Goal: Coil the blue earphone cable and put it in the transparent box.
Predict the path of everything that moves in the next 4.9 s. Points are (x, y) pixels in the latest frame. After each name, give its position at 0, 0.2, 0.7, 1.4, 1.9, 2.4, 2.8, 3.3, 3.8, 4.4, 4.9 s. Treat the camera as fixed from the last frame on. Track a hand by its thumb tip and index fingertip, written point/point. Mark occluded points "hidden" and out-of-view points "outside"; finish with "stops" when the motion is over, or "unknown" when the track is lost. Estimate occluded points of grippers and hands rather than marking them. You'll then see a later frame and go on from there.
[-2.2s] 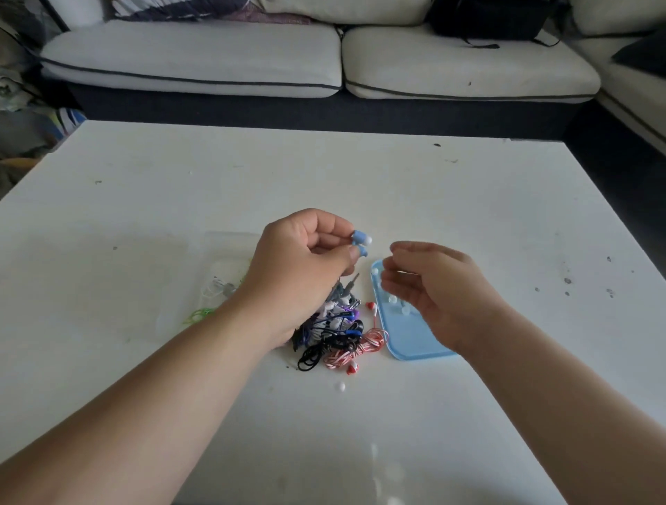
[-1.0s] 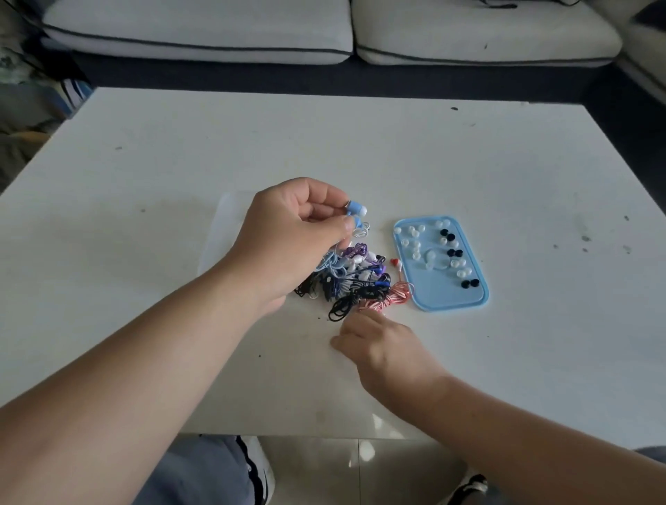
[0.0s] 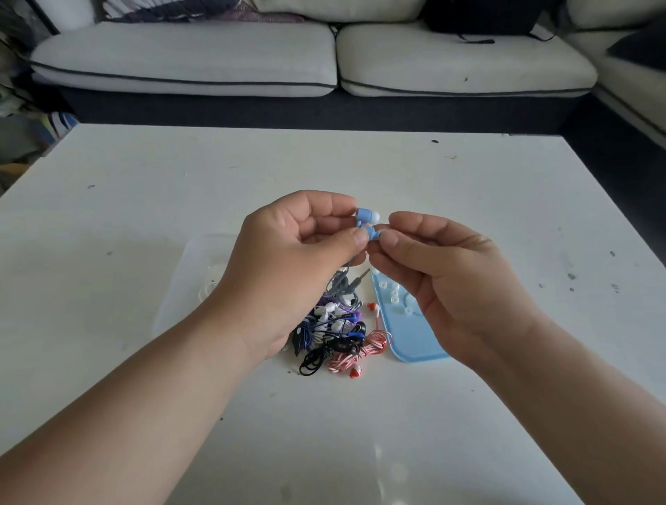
light blue earphones: (352, 266) (353, 269) (349, 269) (340, 282) (342, 273) (346, 276) (334, 275) (341, 274) (339, 272) (341, 275) (345, 270)
white silicone ear tip: (380, 235) (381, 236) (379, 232) (375, 250) (369, 241) (369, 242) (362, 241) (369, 235) (369, 231) (371, 237) (368, 230)
left hand: (360, 237)/(356, 209) (363, 238)/(359, 212) (361, 233)/(359, 206) (360, 254)/(359, 224) (353, 244)/(345, 219) (356, 247)/(346, 222) (346, 244)/(334, 222) (351, 241)/(341, 218) stops
right hand: (389, 246)/(388, 226) (390, 247)/(391, 229) (391, 243)/(378, 228) (384, 260)/(368, 261) (376, 247)/(369, 248) (379, 249)/(374, 242) (373, 249)/(368, 238) (379, 244)/(374, 242) (379, 243)/(367, 241) (375, 244)/(368, 254) (373, 239)/(367, 247)

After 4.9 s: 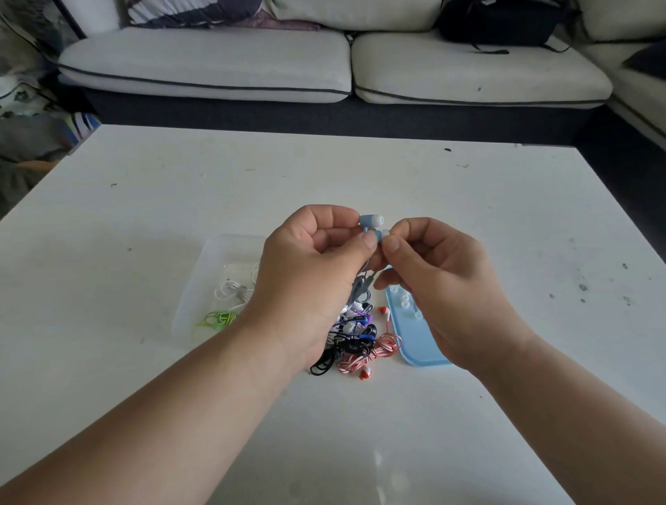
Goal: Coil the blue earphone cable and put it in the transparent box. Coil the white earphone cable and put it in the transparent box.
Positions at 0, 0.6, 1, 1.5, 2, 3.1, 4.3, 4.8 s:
light blue earphones: (362, 273) (358, 270) (361, 272) (274, 260) hidden (211, 292) stops
white earphones: hidden hidden hidden hidden hidden (329, 274) (349, 238) (406, 323)
white silicone ear tip: (384, 235) (375, 232) (384, 237) (299, 223) hidden hidden hidden hidden
left hand: (370, 242)/(361, 224) (366, 236)/(351, 218) (369, 241)/(359, 220) (285, 224)/(274, 202) (215, 276)/(233, 270) (305, 289)/(322, 285) (371, 222)/(355, 186) (440, 278)/(433, 287)
right hand: (389, 244)/(383, 252) (386, 244)/(382, 242) (394, 240)/(380, 243) (323, 255)/(319, 263) (287, 274)/(285, 283) (366, 308)/(357, 307) (380, 270)/(350, 279) (447, 268)/(431, 280)

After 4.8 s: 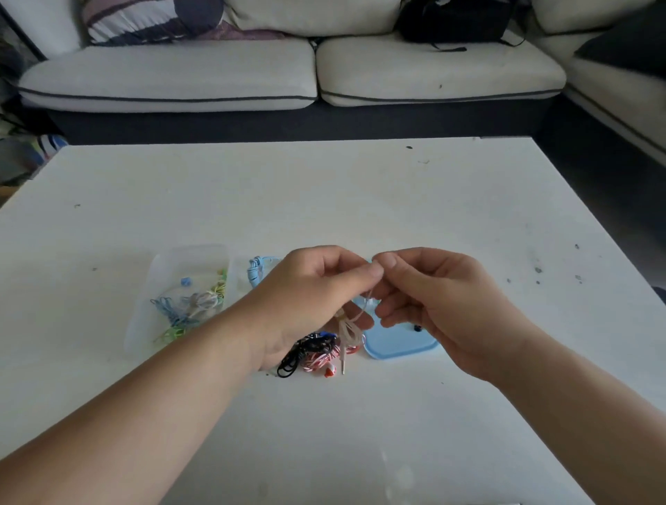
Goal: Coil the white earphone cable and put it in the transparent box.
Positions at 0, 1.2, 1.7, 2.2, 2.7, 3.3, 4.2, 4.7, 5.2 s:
white earphones: (352, 318) (357, 307) (345, 321) (331, 312) (335, 289) (333, 292) (335, 287) stops
translucent silicone ear tip: hidden hidden hidden (363, 263) (359, 245) (357, 246) (350, 242) (327, 241) hidden
left hand: (379, 272)/(376, 281) (361, 252)/(367, 251) (356, 272)/(364, 268) (343, 262)/(344, 248) (337, 242)/(343, 235) (337, 246)/(346, 237) (338, 256)/(341, 240) (330, 256)/(332, 231) (333, 252)/(338, 232)
right hand: (385, 262)/(374, 275) (367, 272)/(364, 273) (395, 294)/(388, 307) (377, 269)/(370, 268) (367, 253)/(354, 246) (369, 252)/(350, 250) (382, 279)/(384, 283) (393, 305)/(387, 318) (363, 251)/(354, 250)

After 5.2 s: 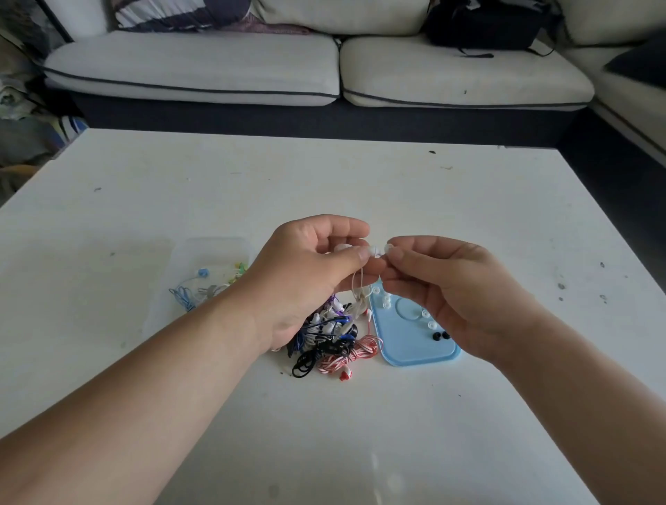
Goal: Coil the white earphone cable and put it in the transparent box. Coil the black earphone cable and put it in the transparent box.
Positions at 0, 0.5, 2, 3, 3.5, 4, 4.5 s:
white earphones: (359, 288) (365, 284) (307, 262) (231, 308) hidden hidden hidden
black earphones: (263, 316) (263, 316) (263, 316) (263, 316) (270, 303) (279, 286) (326, 287)
translucent silicone ear tip: (388, 249) (388, 245) (308, 204) hidden hidden hidden hidden
left hand: (364, 254)/(370, 235) (372, 249)/(374, 228) (287, 208)/(291, 191) (217, 304)/(237, 284) (254, 315)/(287, 303) (277, 258)/(297, 230) (313, 266)/(345, 231)
right hand: (397, 256)/(384, 254) (399, 257)/(388, 254) (294, 290)/(289, 287) (295, 258)/(294, 291) (302, 319)/(307, 338) (302, 308)/(311, 266) (364, 280)/(346, 277)

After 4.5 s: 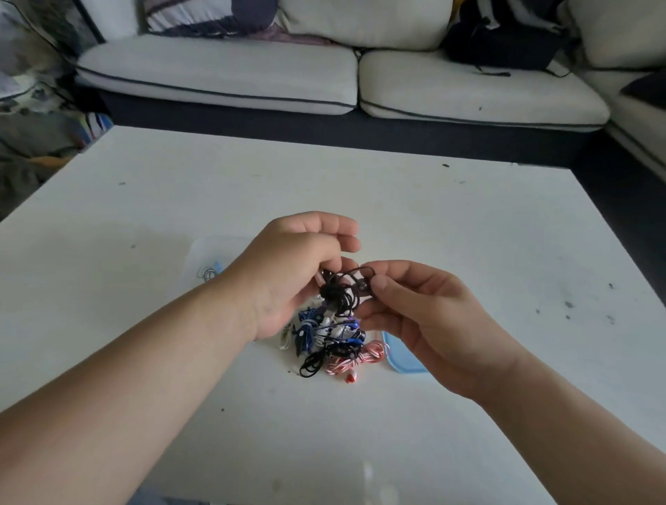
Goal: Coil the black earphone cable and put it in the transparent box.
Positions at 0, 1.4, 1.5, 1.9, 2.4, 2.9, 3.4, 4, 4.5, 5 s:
black earphones: (341, 289) (399, 319) (394, 313) (391, 302) (390, 318) (395, 310) (397, 304) (398, 315) (420, 365) (417, 359)
left hand: (329, 269)/(361, 237) (397, 288)/(408, 270) (396, 282)/(404, 268) (385, 255)/(392, 265) (391, 263)/(404, 267) (384, 259)/(396, 249) (386, 256)/(395, 245) (403, 262)/(413, 255) (435, 307)/(445, 311) (436, 302)/(440, 304)
right hand: (377, 285)/(360, 281) (419, 268)/(409, 277) (412, 287)/(402, 277) (406, 289)/(402, 274) (401, 293)/(394, 281) (402, 284)/(393, 278) (404, 279)/(406, 270) (406, 286)/(406, 279) (471, 333)/(465, 341) (463, 345)/(454, 350)

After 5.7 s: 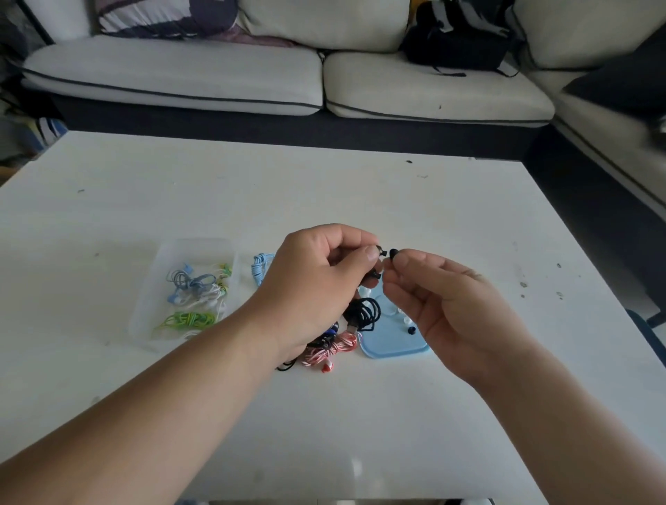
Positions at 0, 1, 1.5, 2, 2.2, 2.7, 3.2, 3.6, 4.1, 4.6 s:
black silicone ear tip: (393, 254) (382, 239) (382, 237) (379, 239) (377, 238) (384, 243) (382, 243) (385, 245) (388, 246) (384, 251)
left hand: (370, 251)/(379, 245) (367, 237)/(378, 232) (365, 234)/(374, 228) (365, 235)/(374, 230) (364, 238)/(372, 234) (369, 243)/(378, 239) (367, 242)/(376, 240) (371, 247)/(382, 244) (372, 245)/(383, 235) (372, 252)/(386, 238)
right hand: (402, 264)/(394, 265) (387, 250)/(380, 254) (390, 247)/(381, 252) (384, 248)/(377, 254) (387, 249)/(383, 249) (386, 254)/(385, 257) (388, 255)/(386, 255) (395, 255)/(386, 248) (401, 251)/(386, 253) (395, 253)/(383, 260)

